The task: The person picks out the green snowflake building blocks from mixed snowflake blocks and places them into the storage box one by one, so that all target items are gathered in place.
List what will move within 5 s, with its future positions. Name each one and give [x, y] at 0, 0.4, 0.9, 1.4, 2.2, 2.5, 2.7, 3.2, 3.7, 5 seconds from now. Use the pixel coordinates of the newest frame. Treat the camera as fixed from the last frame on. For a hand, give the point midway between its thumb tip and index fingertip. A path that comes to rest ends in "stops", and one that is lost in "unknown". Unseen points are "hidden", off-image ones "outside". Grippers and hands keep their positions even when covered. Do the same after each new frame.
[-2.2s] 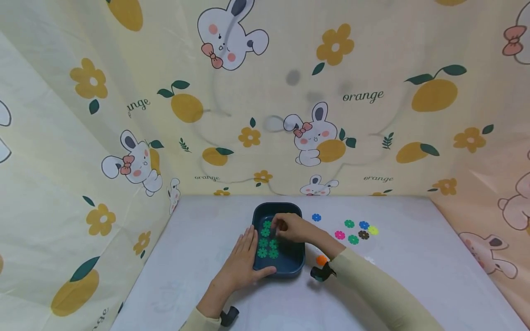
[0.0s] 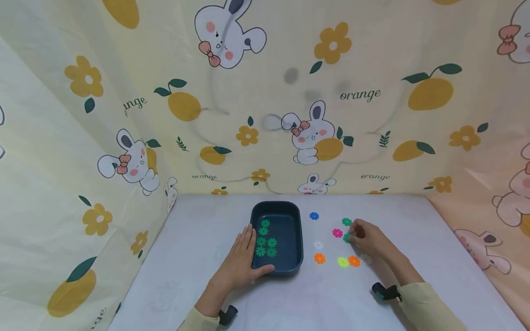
green snowflake block: [348, 237] [334, 229] [302, 221] [282, 222] [273, 229] [274, 231] stops
right hand: [354, 237] [339, 227] [310, 220] [290, 220] [279, 226] [280, 227] [280, 228] [279, 229] [280, 224] [347, 218]

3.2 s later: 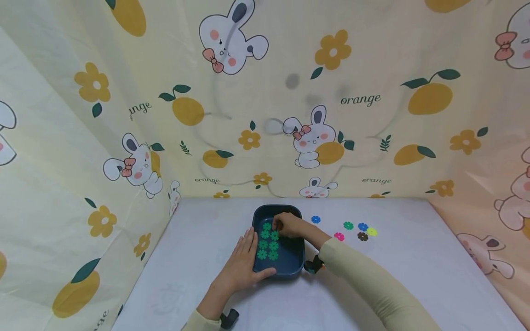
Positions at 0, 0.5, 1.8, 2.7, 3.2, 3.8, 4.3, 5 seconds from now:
green snowflake block: [349, 225] [349, 225] hidden [348, 223] [328, 219] [306, 218] [289, 219] [278, 223]
right hand: [281, 232] [281, 227] [348, 222] [352, 224] [335, 218] [313, 216] [296, 217] [284, 220]

